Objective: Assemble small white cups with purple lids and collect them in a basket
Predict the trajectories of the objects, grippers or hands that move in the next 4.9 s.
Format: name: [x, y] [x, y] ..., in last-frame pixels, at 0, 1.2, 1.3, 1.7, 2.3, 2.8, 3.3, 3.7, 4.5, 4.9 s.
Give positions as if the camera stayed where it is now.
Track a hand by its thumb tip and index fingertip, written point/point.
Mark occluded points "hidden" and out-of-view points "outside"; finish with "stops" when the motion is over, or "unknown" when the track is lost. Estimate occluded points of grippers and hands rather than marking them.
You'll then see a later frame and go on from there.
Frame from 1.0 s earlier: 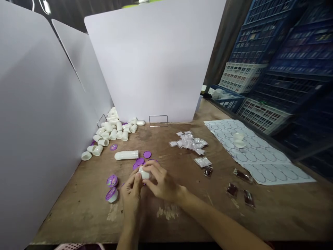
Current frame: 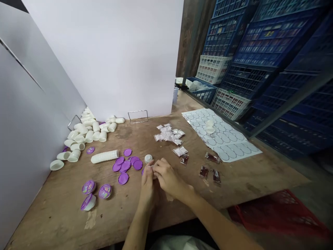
small white cup: hidden [142, 189] [136, 189] [134, 187] [137, 186] [135, 185] [139, 178] [141, 179] [129, 190] [125, 194]
small white cup: [149, 159] [149, 159] [149, 159] [149, 159] [149, 159] [149, 159] [149, 159] [149, 159] [148, 161] [140, 187]
purple lid: [138, 165] [138, 165] [138, 165] [141, 178] [129, 187] [128, 186] [136, 177] [138, 177] [128, 188] [125, 192]
dark brown sachet: [184, 159] [140, 181] [136, 185] [134, 184] hidden hidden hidden hidden hidden hidden
left hand: [149, 167]/[154, 162] [144, 182]/[145, 176] [138, 183]/[139, 180] [134, 180]/[135, 179] [136, 179]/[137, 173] [124, 183]/[134, 170] [137, 178]/[137, 170] [139, 179]/[138, 175] [132, 193]/[129, 190] [144, 190]/[136, 177]
right hand: [154, 170]/[151, 176] [145, 178]/[145, 179] [147, 173]/[146, 174] [150, 172]/[150, 173] [144, 186]/[136, 181] [139, 192]/[134, 182] [144, 178]/[139, 173] [145, 181]/[138, 175] [147, 169]/[143, 162] [141, 172]/[141, 181]

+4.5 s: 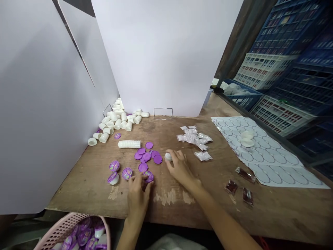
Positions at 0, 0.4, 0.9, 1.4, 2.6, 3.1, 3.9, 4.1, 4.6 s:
small white cup: [168, 157] [159, 178] [176, 174] [181, 177] [160, 179] [166, 177] [175, 175] [174, 174] [172, 171]
purple lid: [155, 154] [155, 154] [155, 154] [155, 154] [167, 164] [169, 170] [176, 172] [175, 172] [173, 170]
white sachet: hidden [200, 154] [186, 161] [184, 175] hidden hidden hidden hidden hidden
dark brown sachet: [231, 187] [231, 187] [231, 187] [233, 185] [160, 177] hidden hidden hidden hidden
left hand: [151, 181]/[148, 178] [163, 182]/[157, 168] [181, 170]/[178, 166] [186, 173]/[184, 172] [163, 175]/[159, 170] [164, 172]/[166, 166] [172, 173]/[170, 171] [176, 173]/[171, 170] [172, 170]/[169, 167]
right hand: [167, 163]/[164, 156] [164, 164]/[162, 173] [190, 163]/[187, 164] [228, 182]/[228, 180] [170, 167]/[163, 162] [169, 180]/[162, 171] [175, 176]/[172, 166] [177, 176]/[173, 165] [176, 174]/[169, 163]

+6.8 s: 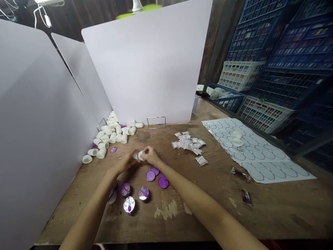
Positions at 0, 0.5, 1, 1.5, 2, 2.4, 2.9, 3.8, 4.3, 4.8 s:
stack of white cups: [133, 156] [137, 154] [133, 151] [129, 149] [100, 160] stops
small white cup: hidden hidden [150, 147] [175, 158] [176, 159] [191, 161] [194, 182] [147, 183] [151, 179] [170, 174]
small white cup: [141, 156] [146, 156] [151, 157] [155, 158] stops
purple lid: [146, 155] [146, 155] [146, 155] [146, 155] [146, 155] [146, 155] [146, 155] [146, 156] [153, 174] [171, 171]
white sachet: [201, 160] [201, 160] [201, 160] [201, 160] [196, 160] [190, 159] [194, 181] hidden hidden hidden
dark brown sachet: [247, 197] [247, 197] [247, 197] [247, 197] [247, 197] [247, 197] [211, 191] [148, 181] hidden hidden
left hand: [138, 160]/[139, 153] [142, 159]/[142, 150] [142, 155]/[139, 148] [151, 158]/[151, 146] [177, 160]/[179, 162] [194, 160]/[195, 154] [197, 177]/[195, 174] [149, 175]/[147, 173] [154, 172]/[152, 167] [169, 172]/[166, 164]
right hand: [140, 155]/[142, 153] [150, 151]/[152, 147] [148, 146]/[149, 147] [174, 156]/[176, 151] [196, 157]/[196, 159] [193, 158]/[194, 160] unknown

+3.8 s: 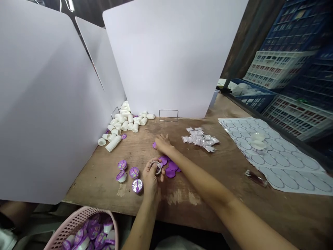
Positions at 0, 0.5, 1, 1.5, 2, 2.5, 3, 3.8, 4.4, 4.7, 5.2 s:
small white cup: [157, 167] [161, 165] [179, 163] [180, 166] [174, 164] [169, 163] [173, 165] [133, 172] [109, 182] stops
small white cup: [164, 148] [164, 148] [164, 148] [164, 148] [164, 148] [164, 148] [164, 148] [164, 148] [164, 148] [164, 148] [170, 144]
purple lid: [155, 145] [162, 161] [180, 161] [181, 163] [174, 161] [169, 160] [174, 163] [132, 168] [109, 181] stops
purple lid: [124, 136] [124, 136] [124, 136] [124, 136] [124, 136] [124, 136] [124, 136] [124, 136] [139, 140] [172, 143] [176, 147]
left hand: [159, 162]/[156, 160] [163, 160]/[161, 155] [178, 161]/[175, 154] [179, 164]/[178, 165] [171, 163]/[172, 166] [167, 161]/[167, 163] [170, 162]/[167, 161] [130, 171]/[128, 165] [111, 188]/[106, 186] [139, 161]/[138, 153] [178, 147]/[176, 145]
right hand: [157, 143]/[154, 141] [167, 167]/[157, 160] [180, 166]/[177, 155] [181, 167]/[176, 158] [174, 167]/[169, 158] [170, 167]/[165, 157] [172, 169]/[171, 158] [142, 159]/[140, 145] [141, 141]/[139, 142] [176, 145]/[171, 145] [212, 150]/[209, 149]

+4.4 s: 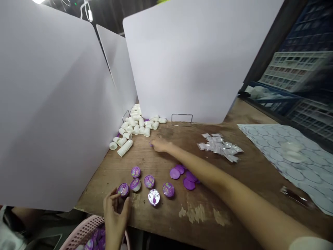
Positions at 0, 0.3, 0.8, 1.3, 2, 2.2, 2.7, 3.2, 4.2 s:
small white cup: [182, 156] [182, 156] [189, 151] [202, 166] [226, 193] [218, 193] [200, 193] [207, 191] [214, 187]
purple lid: [152, 145] [190, 150] [196, 155] [204, 162] [204, 162] [204, 162] [203, 162] [212, 189] [220, 186]
white sachet: hidden [233, 157] [232, 157] [233, 176] stops
dark brown sachet: [297, 197] [297, 197] [297, 197] [297, 197] [235, 187] [224, 189] [200, 193] hidden hidden
left hand: [126, 197]/[120, 194] [158, 170]/[156, 160] [199, 155]/[196, 154] unknown
right hand: [155, 146]/[152, 147] [194, 152]/[187, 152] [237, 160]/[233, 159] [241, 189]/[237, 193] [246, 187]/[240, 186] [223, 192]/[215, 195] [201, 166]/[198, 161] [215, 196]/[205, 188] [215, 192]/[210, 181]

